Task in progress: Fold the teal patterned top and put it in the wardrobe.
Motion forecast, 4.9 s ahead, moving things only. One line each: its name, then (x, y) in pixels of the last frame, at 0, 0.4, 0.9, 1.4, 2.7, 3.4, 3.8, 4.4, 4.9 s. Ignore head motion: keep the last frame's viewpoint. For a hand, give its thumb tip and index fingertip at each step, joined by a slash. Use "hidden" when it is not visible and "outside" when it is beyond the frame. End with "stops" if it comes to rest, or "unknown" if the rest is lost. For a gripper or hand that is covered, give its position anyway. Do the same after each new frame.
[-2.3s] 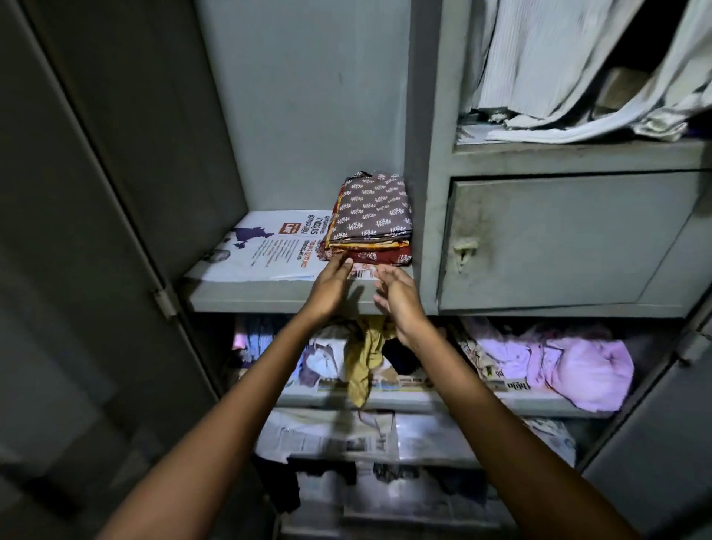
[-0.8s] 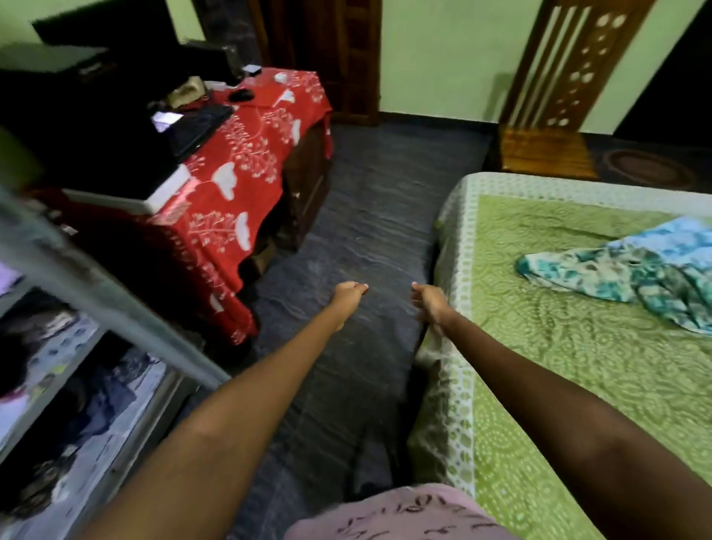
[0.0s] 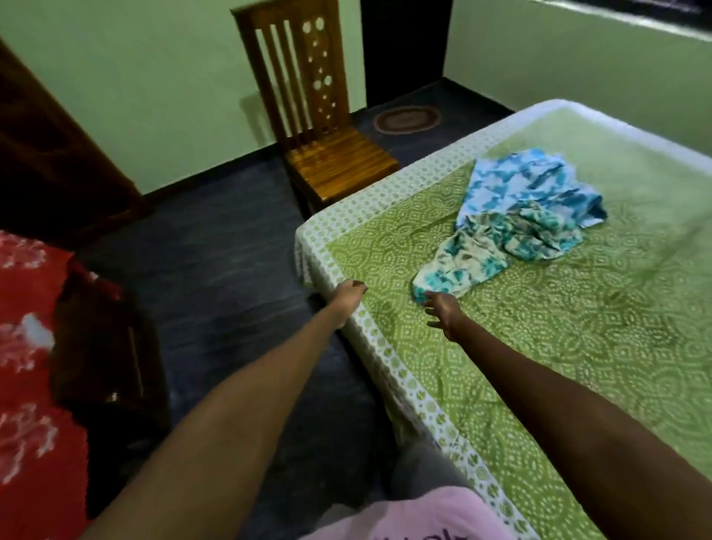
cream and teal floral top: (495, 242) (495, 242) (495, 242) (485, 232) (528, 147) (517, 131) (510, 153) (503, 137) (490, 139)
left hand: (363, 290)/(365, 298) (406, 250)/(407, 254) (433, 252)/(431, 255) (450, 230)/(458, 244) (500, 48)/(518, 60) outside (504, 121)/(509, 146) outside outside/(511, 2)
right hand: (425, 296)/(421, 300) (447, 271)/(443, 276) (458, 259)/(464, 265) (444, 250)/(443, 248) (600, 73)/(583, 78) (534, 36)/(516, 48) outside (624, 16)/(592, 47) (590, 87)/(594, 88)

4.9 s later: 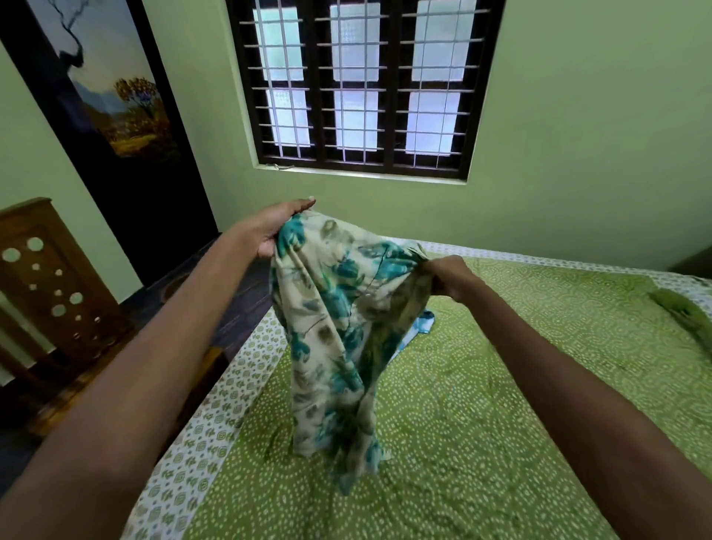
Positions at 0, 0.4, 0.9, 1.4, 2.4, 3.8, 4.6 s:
cream and teal floral top: (343, 328) (343, 330) (373, 337) (374, 354) (382, 362) (372, 336) (377, 316)
left hand: (317, 204)/(316, 224) (253, 225)/(260, 227) (295, 272)/(292, 275) (294, 282)/(295, 290) (280, 284)/(277, 269) (371, 227)/(372, 220) (339, 204)/(342, 199)
right hand: (417, 268)/(424, 270) (468, 256)/(460, 263) (457, 282)/(455, 281) (464, 294)/(466, 298) (497, 305)/(487, 292) (430, 312)/(429, 288) (465, 228)/(467, 227)

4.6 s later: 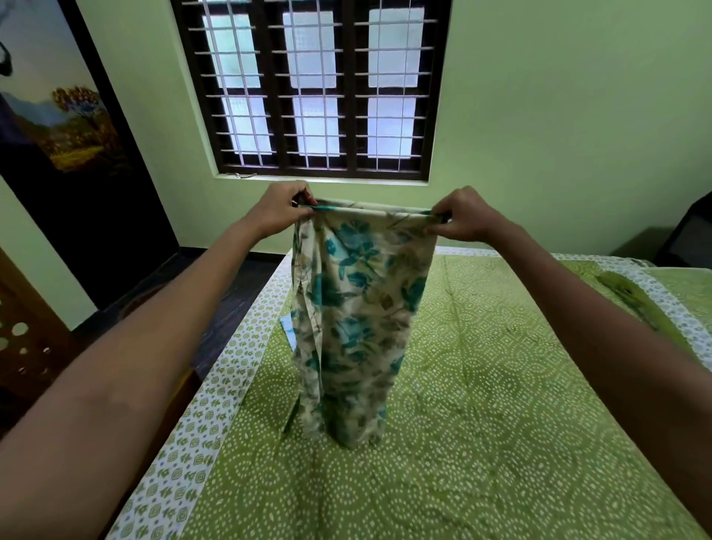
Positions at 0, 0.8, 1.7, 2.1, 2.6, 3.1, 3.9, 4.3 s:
cream and teal floral top: (354, 317) (423, 336) (570, 362) (640, 272) (592, 406) (555, 492) (541, 504) (541, 504)
left hand: (307, 209)/(310, 204) (404, 232)/(406, 229) (606, 249)/(612, 244) (663, 184)/(663, 182) (570, 447)/(575, 443) outside (576, 509)/(561, 476) (581, 474)/(562, 446)
right hand: (431, 226)/(433, 225) (531, 258)/(533, 254) outside/(710, 277) outside outside/(707, 494) outside (569, 500)/(566, 482) (580, 427)/(593, 413)

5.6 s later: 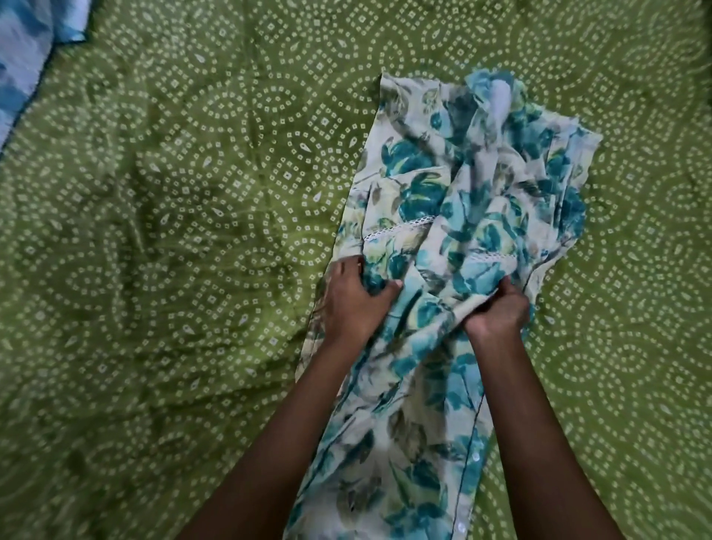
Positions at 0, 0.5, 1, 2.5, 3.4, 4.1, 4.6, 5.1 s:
left hand: (389, 277)/(362, 260) (360, 253)/(374, 262) (223, 257)/(226, 259) (334, 341)/(328, 318) (135, 299)/(197, 285) (177, 291)/(164, 283) (183, 283)/(175, 273) (113, 283)/(117, 300)
right hand: (493, 269)/(482, 254) (519, 275)/(496, 260) (361, 310)/(377, 302) (455, 344)/(470, 359) (356, 307)/(352, 307) (238, 366)/(252, 349) (199, 331)/(176, 277) (262, 252)/(266, 263)

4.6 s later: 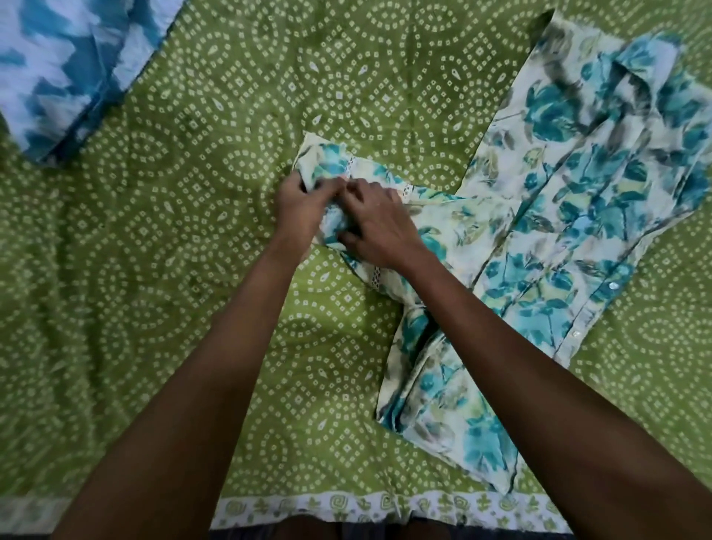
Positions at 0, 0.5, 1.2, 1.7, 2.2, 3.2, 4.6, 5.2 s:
left hand: (342, 179)/(326, 172) (286, 166)/(289, 182) (304, 181)/(281, 176) (317, 186)/(294, 188) (408, 253)/(392, 228) (513, 235)/(490, 200) (467, 254)/(462, 209) (329, 206)/(280, 175)
right hand: (341, 229)/(330, 174) (405, 168)/(407, 179) (407, 218)/(429, 205) (415, 305)/(428, 290) (514, 296)/(520, 301) (574, 92)/(582, 79) (511, 257)/(547, 239) (402, 335)/(425, 298)

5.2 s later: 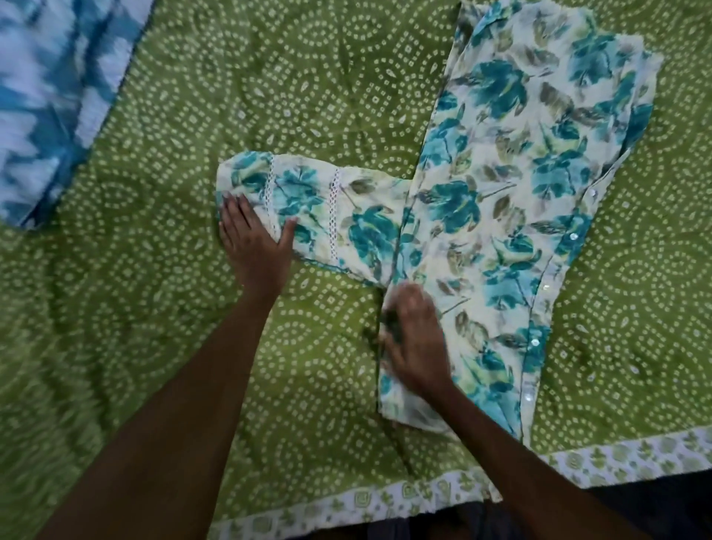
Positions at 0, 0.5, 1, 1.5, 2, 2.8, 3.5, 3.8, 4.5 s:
cream and teal floral top: (495, 217) (490, 220) (488, 217) (483, 213) (486, 215) (517, 170) (515, 170) (511, 183) (488, 234)
left hand: (295, 216)/(244, 197) (264, 207)/(243, 202) (437, 304)/(434, 257) (406, 288)/(400, 256) (417, 297)/(435, 293) (463, 232)/(437, 230) (434, 237)/(396, 231) (424, 259)/(403, 257) (450, 331)/(426, 284)
right hand: (385, 323)/(401, 284) (300, 285)/(336, 218) (506, 287)/(501, 292) (519, 302)/(530, 300) (513, 395)/(496, 364) (561, 286)/(560, 283) (548, 290)/(553, 302) (538, 304)/(535, 307) (472, 330)/(491, 292)

